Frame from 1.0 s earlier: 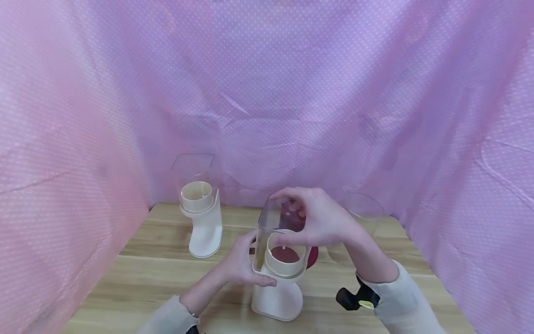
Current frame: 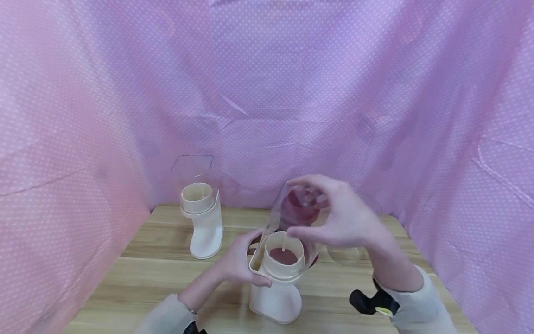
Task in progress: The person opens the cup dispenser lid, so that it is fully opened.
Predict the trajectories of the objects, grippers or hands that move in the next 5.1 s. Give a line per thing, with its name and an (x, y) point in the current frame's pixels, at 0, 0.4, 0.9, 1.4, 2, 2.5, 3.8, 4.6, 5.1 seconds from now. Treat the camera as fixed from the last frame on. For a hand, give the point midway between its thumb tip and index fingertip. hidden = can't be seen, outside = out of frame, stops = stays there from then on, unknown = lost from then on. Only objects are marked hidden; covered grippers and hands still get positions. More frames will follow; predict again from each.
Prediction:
white cup dispenser base: (278, 279) (276, 281) (272, 278) (265, 278) (261, 273) (262, 273) (250, 235) (251, 230) (252, 231)
clear square dispenser lid: (293, 225) (349, 196) (379, 198) (391, 201) (410, 202) (423, 201) (414, 227) (397, 240) (392, 240)
left hand: (272, 261) (271, 247) (278, 253) (271, 248) (264, 244) (267, 245) (250, 207) stops
right hand: (287, 207) (363, 170) (393, 179) (413, 177) (422, 179) (433, 176) (423, 198) (403, 213) (396, 216)

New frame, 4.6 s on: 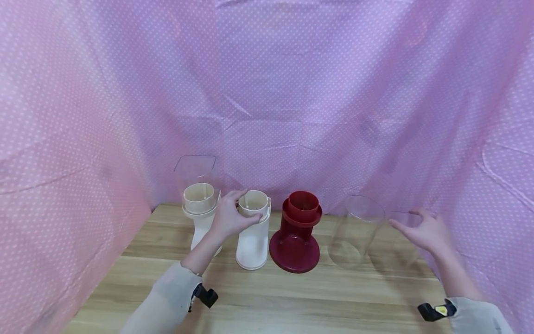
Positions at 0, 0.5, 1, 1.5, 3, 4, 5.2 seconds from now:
clear square dispenser lid: (398, 243) (393, 244) (387, 245) (383, 247) (378, 244) stops
white cup dispenser base: (203, 220) (203, 220) (203, 220) (203, 220) (203, 220) (207, 223) (248, 240)
clear square dispenser lid: (198, 182) (198, 182) (198, 182) (198, 182) (198, 182) (198, 184) (246, 181)
left hand: (253, 204) (252, 204) (252, 205) (252, 206) (186, 175) (179, 185) (224, 189)
right hand: (405, 217) (398, 220) (390, 220) (384, 223) (286, 170) (201, 186) (267, 184)

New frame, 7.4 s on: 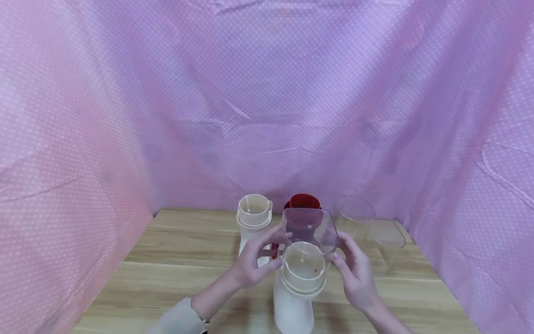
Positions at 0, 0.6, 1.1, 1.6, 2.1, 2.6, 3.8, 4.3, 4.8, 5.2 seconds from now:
white cup dispenser base: (297, 292) (295, 288) (294, 285) stops
clear square dispenser lid: (307, 247) (304, 243) (302, 241) (302, 238) stops
left hand: (281, 243) (280, 242) (284, 244) (280, 244) (284, 244) (285, 245) (286, 248) (286, 254) (291, 264) (293, 266)
right hand: (330, 245) (330, 240) (325, 239) (325, 234) (323, 241) (320, 237) (323, 234) (332, 205) (281, 220) (283, 228)

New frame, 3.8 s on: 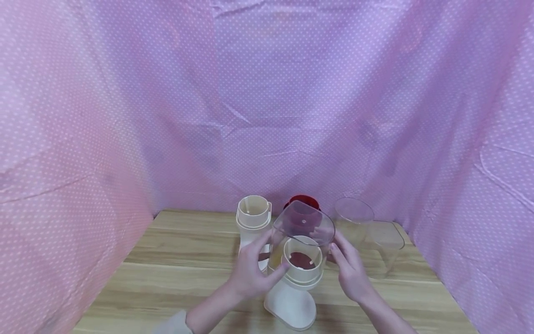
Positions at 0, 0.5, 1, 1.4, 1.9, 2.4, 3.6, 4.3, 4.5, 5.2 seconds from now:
left hand: (286, 251) (286, 257) (291, 267) stops
right hand: (323, 237) (332, 208) (281, 223) (283, 231) (283, 230) (284, 228) (286, 228) (288, 228) (289, 230) (296, 219)

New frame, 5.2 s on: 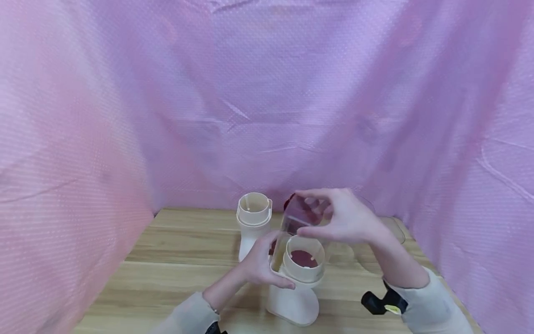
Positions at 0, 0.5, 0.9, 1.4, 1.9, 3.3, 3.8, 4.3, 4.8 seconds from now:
white cup dispenser base: (297, 281) (294, 281) (294, 282) (290, 287) (287, 287) (210, 233) (215, 232) (219, 232) (220, 231)
clear square dispenser lid: (307, 228) (337, 208) (381, 205) (398, 209) (412, 204) (428, 222) (425, 228) (418, 236) (408, 242)
left hand: (292, 266) (288, 258) (303, 255) (298, 260) (294, 263) (201, 204) (204, 204) (209, 204) (212, 205)
right hand: (295, 214) (342, 178) (399, 177) (416, 184) (430, 178) (444, 191) (436, 200) (428, 208) (420, 214)

